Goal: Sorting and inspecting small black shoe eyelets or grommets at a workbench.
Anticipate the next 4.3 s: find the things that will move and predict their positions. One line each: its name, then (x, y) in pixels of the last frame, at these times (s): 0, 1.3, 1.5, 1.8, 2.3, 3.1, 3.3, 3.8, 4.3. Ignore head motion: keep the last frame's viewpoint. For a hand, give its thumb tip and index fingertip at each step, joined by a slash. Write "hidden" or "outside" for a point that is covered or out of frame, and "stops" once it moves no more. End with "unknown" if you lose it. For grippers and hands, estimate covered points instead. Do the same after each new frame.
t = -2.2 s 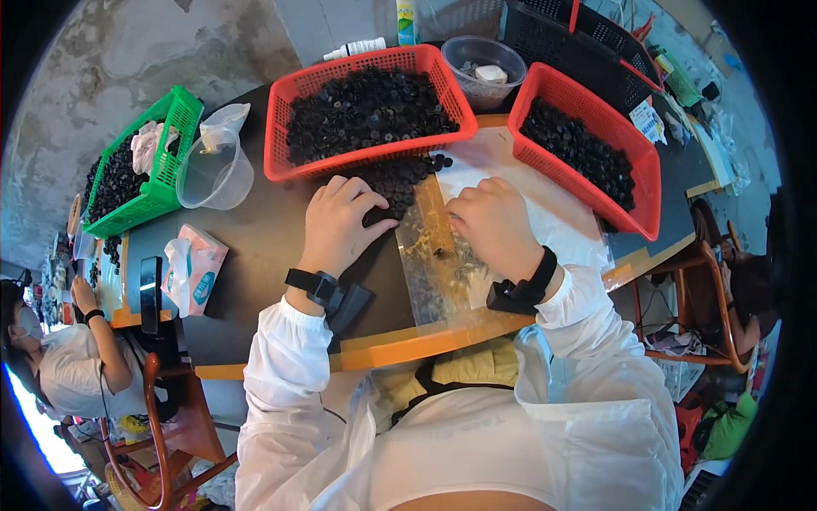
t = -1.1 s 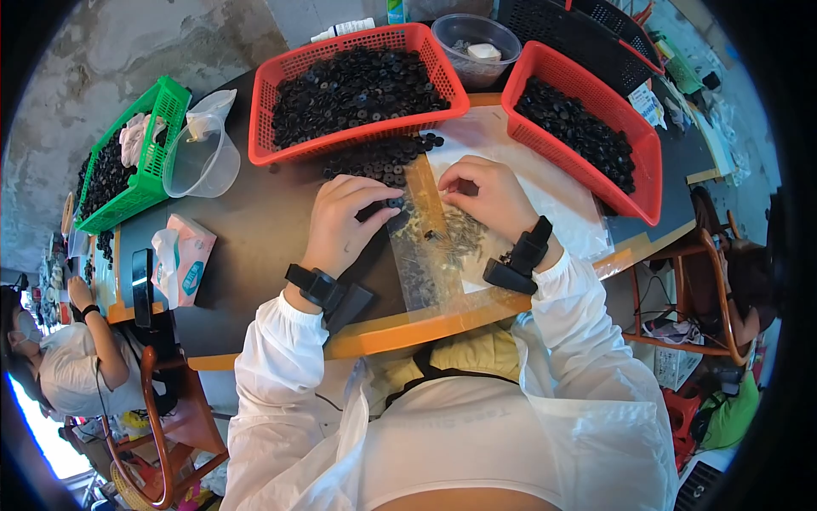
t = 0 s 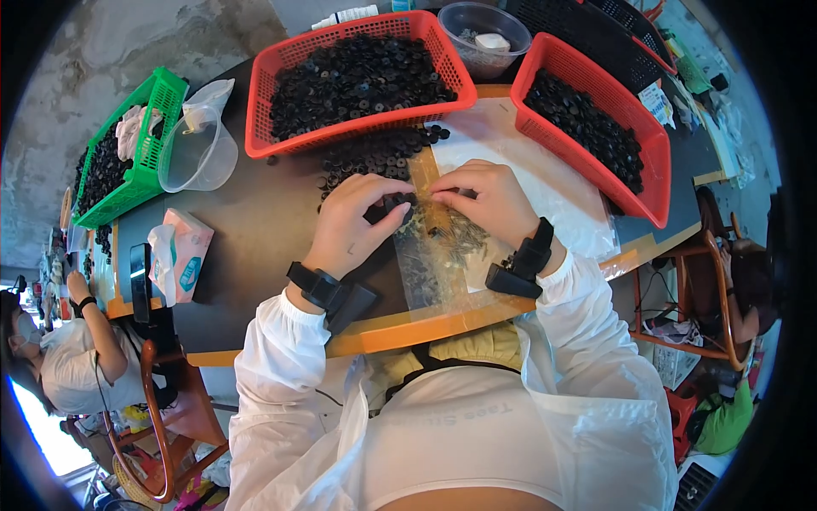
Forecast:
small black plastic wheel: (407, 199) (407, 203) (401, 196) (374, 167) (356, 162) (332, 158) (314, 159) (255, 197) (348, 146)
thin metal pin: (424, 195) (418, 200) (399, 217) (373, 240) hidden hidden hidden hidden hidden
left hand: (402, 208)/(404, 191) (405, 207)/(400, 182) (406, 205)/(401, 179) (379, 178)/(374, 158) (360, 171)/(348, 146) (338, 166)/(327, 141) (320, 168)/(303, 141) (255, 209)/(244, 182) (348, 152)/(341, 133)
right hand: (441, 199)/(437, 192) (434, 205)/(427, 195) (437, 194)/(433, 182) (424, 224)/(416, 212) (390, 233)/(390, 233) (381, 283)/(348, 278) (379, 284)/(340, 283) (386, 280)/(358, 270) (398, 240)/(386, 239)

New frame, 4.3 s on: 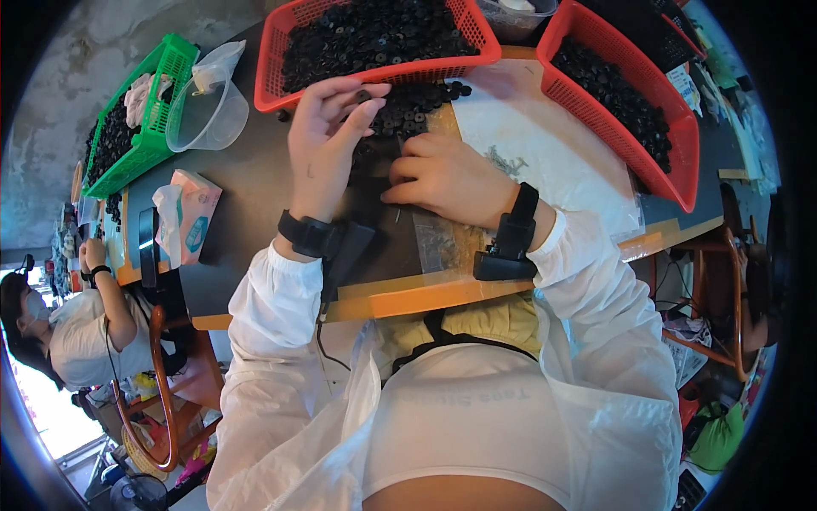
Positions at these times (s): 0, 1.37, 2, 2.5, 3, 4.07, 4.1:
small black plastic wheel: (363, 97) (415, 137) (412, 136) (421, 119) (427, 115) (415, 149) (414, 149)
small black plastic housing: hidden hidden hidden hidden (347, 183) (401, 150) (399, 151)
thin metal pin: hidden (417, 127) (413, 128) (422, 115) (426, 112) hidden hidden
left hand: (362, 102)/(355, 83) (410, 144)/(396, 108) (413, 145)/(393, 104) (408, 137)/(398, 106) (344, 185)/(328, 163) (397, 166)/(397, 139) (397, 167)/(396, 140)
right hand: (415, 198)/(402, 197) (426, 130)/(419, 120) (423, 137)/(419, 128) (424, 136)/(411, 117) (426, 127)/(420, 106) (414, 159)/(418, 140) (414, 160)/(418, 141)

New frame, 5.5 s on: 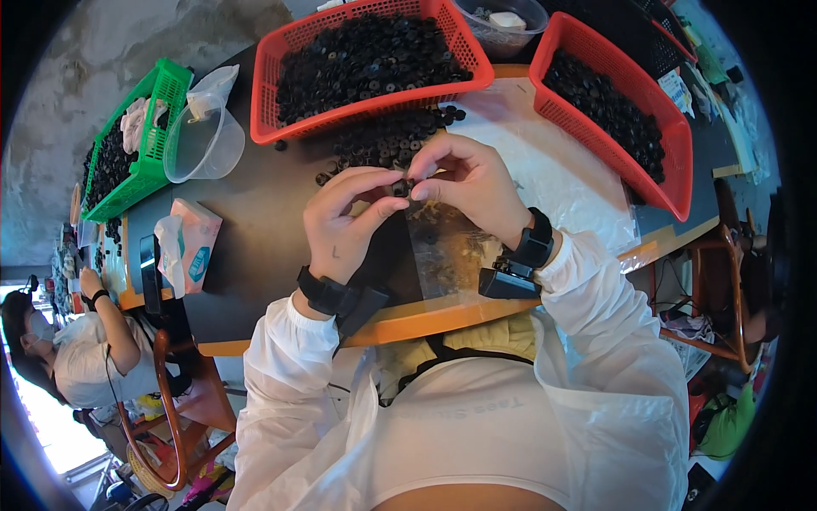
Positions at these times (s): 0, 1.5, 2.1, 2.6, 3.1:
small black plastic wheel: (408, 187) (404, 199) (407, 213) (398, 223) (395, 216)
small black plastic housing: (400, 189) (399, 199) (401, 213) (393, 222) (391, 217)
left hand: (403, 202)/(395, 172) (405, 201)/(398, 168) (413, 228)/(415, 197) (411, 243)/(403, 205) (415, 231)/(403, 196)
right hand: (415, 192)/(414, 173) (412, 208)/(394, 161) (418, 212)/(397, 190) (402, 231)/(384, 208) (400, 223)/(392, 210)

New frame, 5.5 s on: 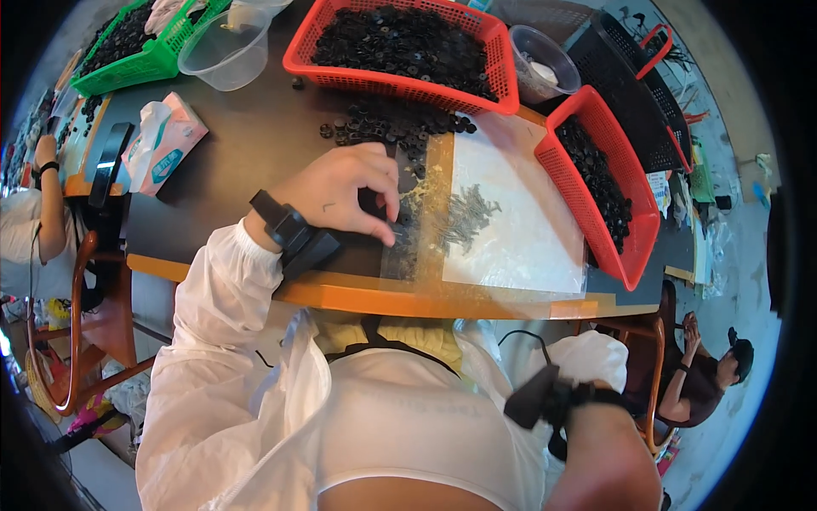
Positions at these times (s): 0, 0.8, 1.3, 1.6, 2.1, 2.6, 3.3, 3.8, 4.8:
small black plastic wheel: hidden hidden (410, 224) (416, 221) (422, 200) (452, 181) (451, 178) (427, 185) (432, 189)
small black plastic housing: hidden hidden hidden hidden hidden hidden (390, 155) (413, 182) (415, 184)
left hand: (390, 230)/(390, 211) (407, 226)/(404, 213) (405, 236)/(408, 213) (408, 234)/(411, 210) (416, 218)/(419, 195) (376, 152)/(382, 116) (378, 163)/(379, 143) (403, 194)/(410, 170) (409, 199)/(418, 172)

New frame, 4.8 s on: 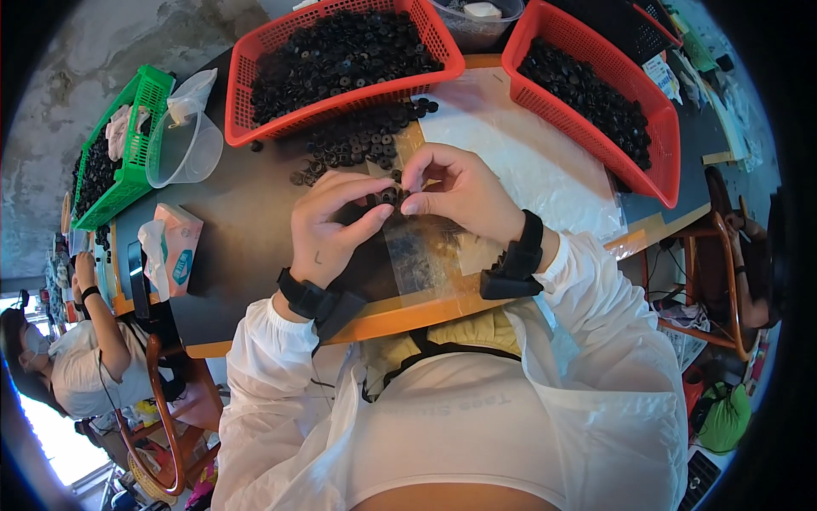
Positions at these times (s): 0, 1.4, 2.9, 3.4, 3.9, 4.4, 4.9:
small black plastic wheel: (403, 197) (403, 201) (407, 226) stops
small black plastic housing: (388, 197) (389, 200) (398, 226) stops
left hand: (389, 214)/(385, 185) (387, 213)/(387, 186) (406, 246)/(400, 207) (410, 247)/(406, 212) (414, 252)/(406, 216) (410, 248)/(407, 214) (404, 244)/(405, 213)
right hand: (401, 210)/(406, 191) (414, 212)/(402, 147) (407, 234)/(381, 219) (411, 233)/(388, 226) (414, 235)/(388, 226) (414, 236)/(387, 223) (409, 238)/(386, 218)

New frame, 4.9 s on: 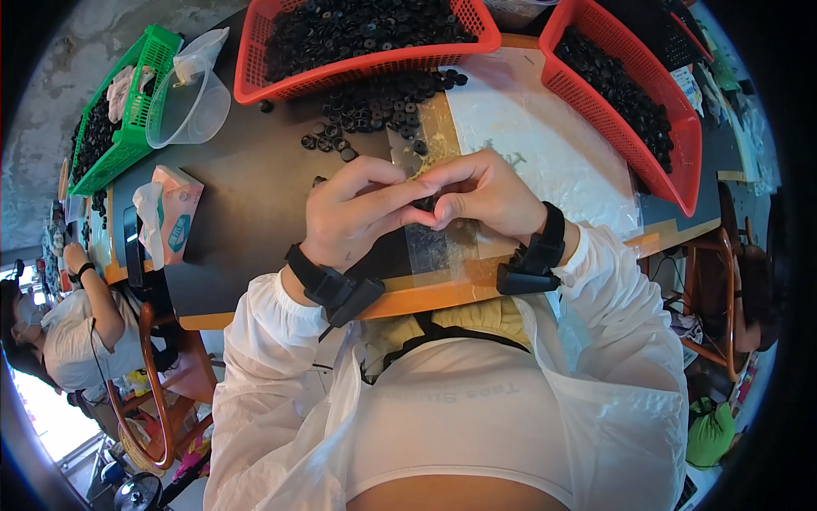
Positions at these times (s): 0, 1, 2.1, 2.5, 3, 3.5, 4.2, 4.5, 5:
small black plastic wheel: (429, 203) (429, 208) (432, 207) (439, 217) (582, 115) (569, 152) (532, 232) (510, 275) (499, 289)
small black plastic housing: (424, 203) (425, 208) (428, 207) (432, 217) (576, 115) (563, 151) (527, 231) (506, 275) (492, 288)
left hand: (423, 219)/(430, 186) (414, 216)/(429, 189) (432, 215)/(445, 189) (437, 242)/(443, 193) (315, 173)/(344, 148) (336, 138)/(342, 126) (510, 288)/(493, 206) (510, 305)/(502, 254) (504, 300)/(500, 265)
right hand: (430, 213)/(406, 190) (432, 214)/(408, 192) (434, 212)/(414, 192) (438, 224)/(417, 206) (581, 129)/(570, 106) (624, 106)/(624, 79) (546, 256)/(506, 198) (517, 313)/(496, 243) (483, 305)/(512, 272)

